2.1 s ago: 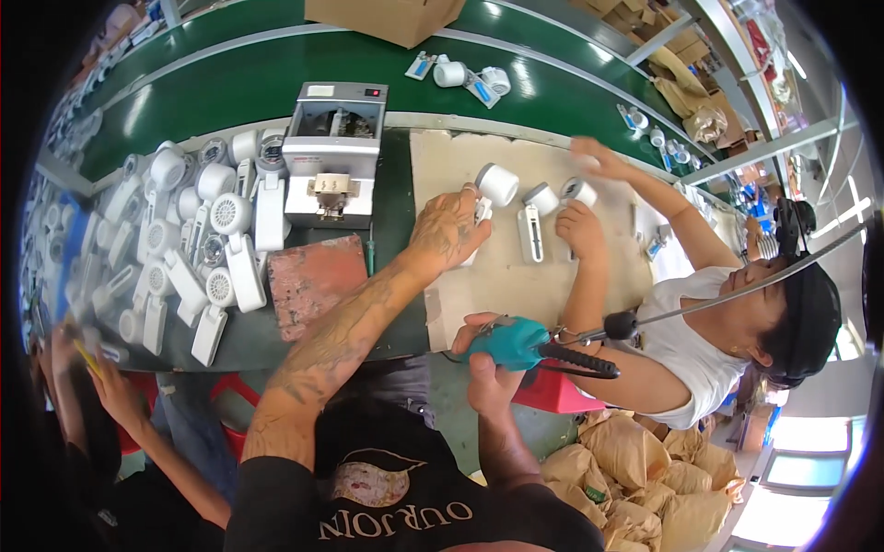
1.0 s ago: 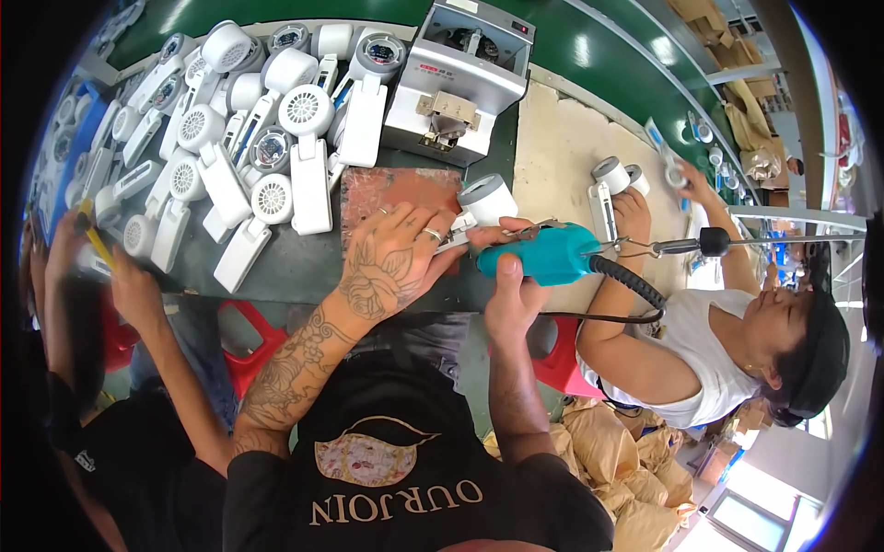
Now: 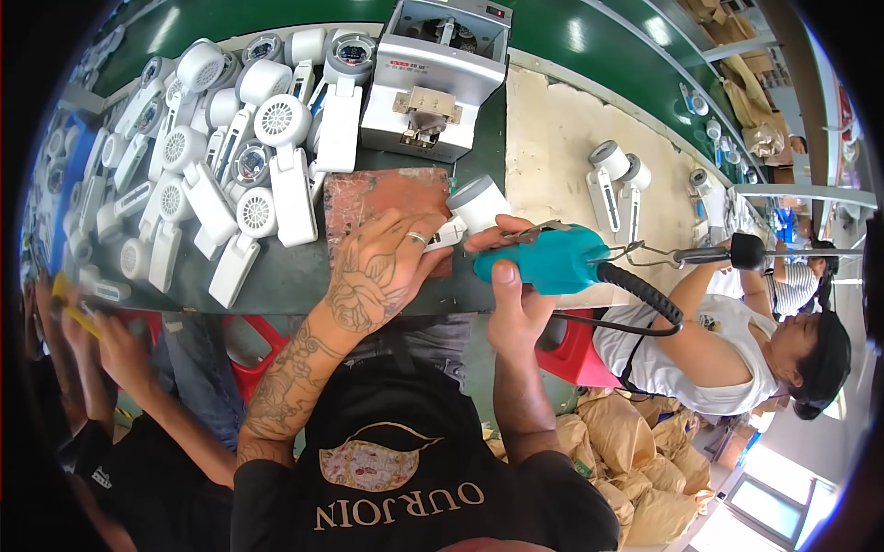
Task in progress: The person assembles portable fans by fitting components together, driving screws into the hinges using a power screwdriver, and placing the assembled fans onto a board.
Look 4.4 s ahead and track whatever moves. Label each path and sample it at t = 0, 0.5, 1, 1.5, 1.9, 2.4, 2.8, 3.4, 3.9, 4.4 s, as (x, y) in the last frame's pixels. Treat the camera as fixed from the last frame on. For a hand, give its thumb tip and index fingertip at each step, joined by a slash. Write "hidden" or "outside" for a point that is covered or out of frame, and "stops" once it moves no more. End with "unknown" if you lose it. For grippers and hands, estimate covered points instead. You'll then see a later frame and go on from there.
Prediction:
teal power screwdriver: (546, 261) (623, 249) (510, 52) (569, 139) (545, 149) (551, 122) (510, 63) (560, 193) (549, 185) (613, 341)
white portable fan: (457, 224) (454, 229) (440, 221) (451, 219) (444, 222) (447, 218) (443, 220) (445, 223) (429, 212) (213, 153)
left hand: (441, 252)/(439, 221) (439, 245)/(430, 220) (438, 218)/(424, 204) (437, 214)/(421, 207) (435, 218)/(420, 206) (433, 213)/(422, 197) (428, 208)/(422, 198) (427, 211)/(419, 204) (429, 211)/(427, 194) (209, 198)/(215, 173)
right hand: (490, 262)/(507, 218) (640, 275)/(556, 203) (464, 53)/(443, 50) (533, 134)/(498, 115) (519, 152)/(486, 138) (516, 110)/(477, 107) (453, 61)/(444, 66) (543, 207)/(497, 172) (516, 203)/(490, 179) (631, 365)/(581, 303)

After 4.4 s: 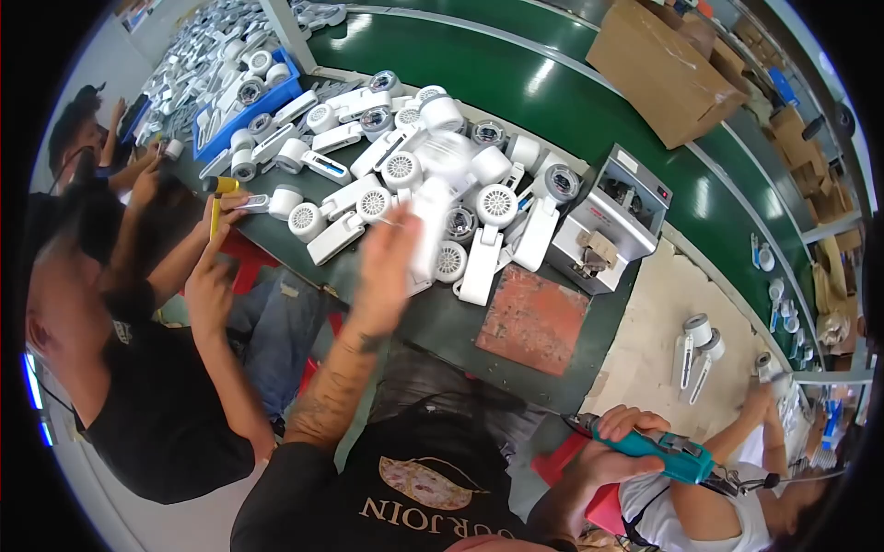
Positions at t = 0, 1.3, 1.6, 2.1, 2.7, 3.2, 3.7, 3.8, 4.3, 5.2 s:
teal power screwdriver: (656, 451) (676, 413) (677, 261) (663, 262) (661, 309) (669, 273) (667, 261) (678, 300) (658, 331) (660, 442)
white portable fan: (688, 348) (591, 337) (571, 337) (571, 322) (575, 324) (571, 324) (570, 323) (574, 325) (574, 326) (412, 162)
left hand: (420, 225)/(423, 207) (570, 341)/(576, 323) (559, 345)/(571, 316) (563, 337)/(575, 305) (564, 337)/(575, 306) (561, 333)/(570, 306) (558, 328)/(569, 304) (562, 330)/(575, 305) (559, 332)/(576, 308) (407, 196)/(394, 169)
right hand: (662, 471)/(644, 420) (664, 427)/(640, 373) (655, 261)/(640, 229) (645, 257)/(624, 243) (638, 303)/(621, 288) (644, 259)/(629, 247) (649, 251)/(626, 242) (660, 287)/(635, 268) (640, 328)/(621, 309) (666, 453)/(641, 412)

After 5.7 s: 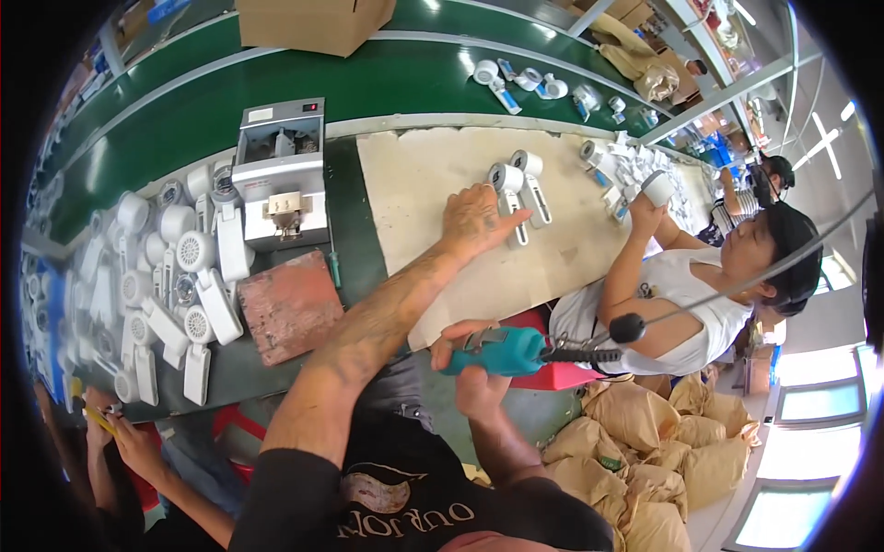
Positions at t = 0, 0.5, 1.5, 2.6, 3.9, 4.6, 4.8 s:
teal power screwdriver: (497, 352) (501, 337) (376, 265) (340, 187) (346, 212) (298, 165) (308, 170)
white portable fan: (511, 200) (423, 229) (298, 317) (288, 298) (282, 301) stops
left hand: (521, 218)/(488, 207) (426, 247)/(420, 229) (338, 317)/(320, 301) (323, 292)/(311, 284) (332, 303)/(314, 273) (322, 300)/(318, 277) (318, 298)/(314, 274)
right hand: (474, 380)/(452, 327) (483, 360)/(461, 313) (371, 285)/(341, 240) (308, 206)/(304, 181) (309, 227)/(319, 229) (264, 177)/(272, 174) (272, 183)/(279, 185)

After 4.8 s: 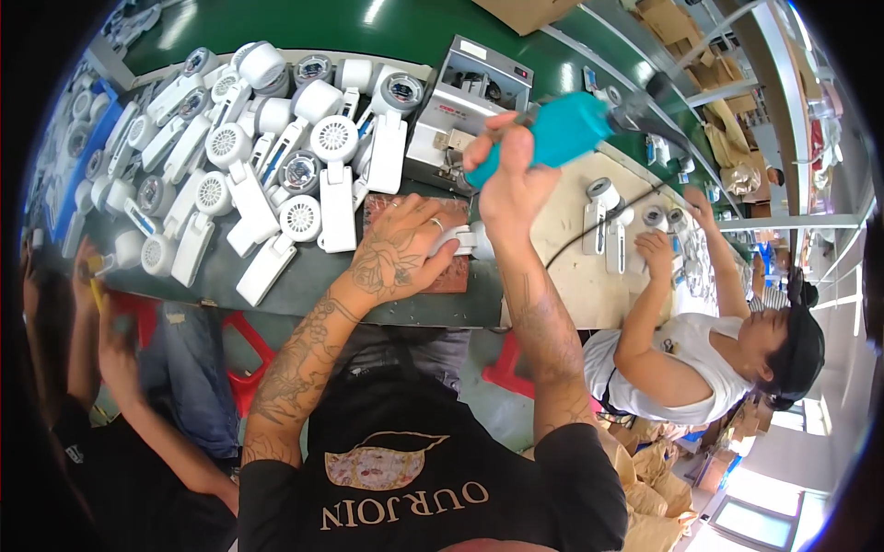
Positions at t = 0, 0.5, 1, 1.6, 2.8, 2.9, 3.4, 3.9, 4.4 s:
teal power screwdriver: (550, 137) (567, 218) (556, 221) (588, 329) (601, 285) (606, 276) (535, 115) (566, 171) (552, 181)
white portable fan: (595, 214) (595, 214) (595, 214) (595, 214) (474, 250) (475, 246) (461, 236) stops
left hand: (454, 245)/(454, 220) (454, 247)/(460, 220) (448, 250)/(457, 221) (294, 142)/(278, 98) (460, 255)/(456, 235) (459, 251)/(458, 231) (460, 234)/(453, 222) (458, 235)/(455, 219) (455, 234)/(438, 228)
right hand: (522, 128)/(497, 127) (547, 220)/(516, 201) (517, 224)/(503, 211) (575, 346)/(545, 303) (605, 306)/(546, 250) (610, 292)/(549, 234) (505, 105)/(487, 105) (539, 162)/(515, 152) (526, 178)/(501, 178)

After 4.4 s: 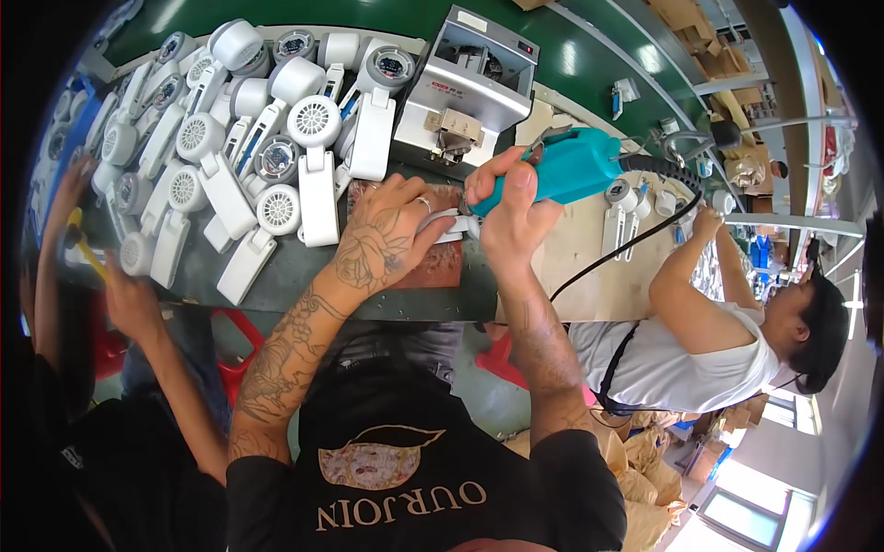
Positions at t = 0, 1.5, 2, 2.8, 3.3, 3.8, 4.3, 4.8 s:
teal power screwdriver: (555, 170) (583, 171) (569, 202) (590, 357) (558, 329) (558, 344) (567, 346) (572, 309)
white portable fan: (456, 225) (455, 230) (466, 225) (427, 265) hidden hidden hidden hidden
white portable fan: (615, 217) (615, 217) (615, 217) (615, 217) (615, 217) (615, 217) (534, 200) (466, 249)
left hand: (447, 223)/(428, 217) (438, 222)/(444, 201) (439, 223)/(449, 202) (410, 273)/(409, 238) (145, 136)/(130, 128) (522, 214)/(501, 177) (521, 237)/(537, 205) (440, 257)/(443, 231)
right hand: (525, 167)/(497, 165) (547, 157)/(512, 141) (519, 203)/(500, 190) (580, 380)/(545, 323) (535, 353)/(511, 299) (532, 367)/(518, 313) (540, 365)/(524, 316) (554, 325)/(524, 268)

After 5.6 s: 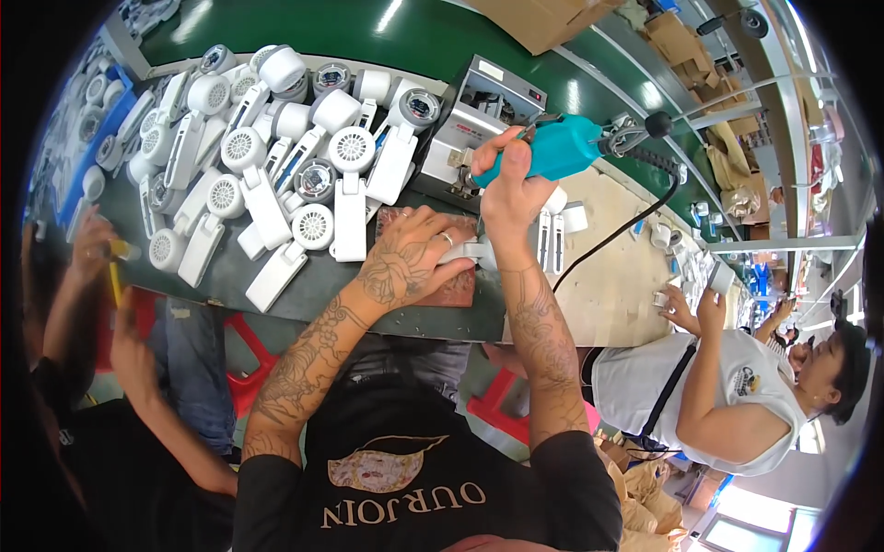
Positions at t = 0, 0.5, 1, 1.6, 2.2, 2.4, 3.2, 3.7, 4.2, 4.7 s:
teal power screwdriver: (548, 150) (567, 196) (557, 197) (548, 147) (571, 231) (563, 231) (600, 340) (600, 349) (604, 363) (616, 240)
white portable fan: (467, 251) (468, 250) (472, 249) (470, 253) (467, 250) (468, 252) (266, 165) hidden hidden hidden
white portable fan: (547, 225) (547, 225) (547, 225) (547, 225) (547, 225) (547, 225) (547, 225) (547, 225) (544, 226) (473, 252)
left hand: (468, 265)/(467, 231) (463, 263)/(457, 233) (465, 261)/(453, 234) (458, 257)/(456, 232) (457, 256)/(461, 232) (458, 257)/(464, 232) (268, 192)/(257, 169) (536, 231)/(515, 200) (534, 243)/(532, 218) (457, 253)/(460, 233)
right hand: (517, 142)/(501, 138) (544, 188)/(518, 180) (532, 194)/(511, 195) (515, 135)/(499, 134) (554, 228)/(521, 211) (540, 232)/(516, 221) (625, 356)/(576, 317) (597, 367)/(558, 324) (596, 378)/(561, 334) (608, 247)/(562, 195)

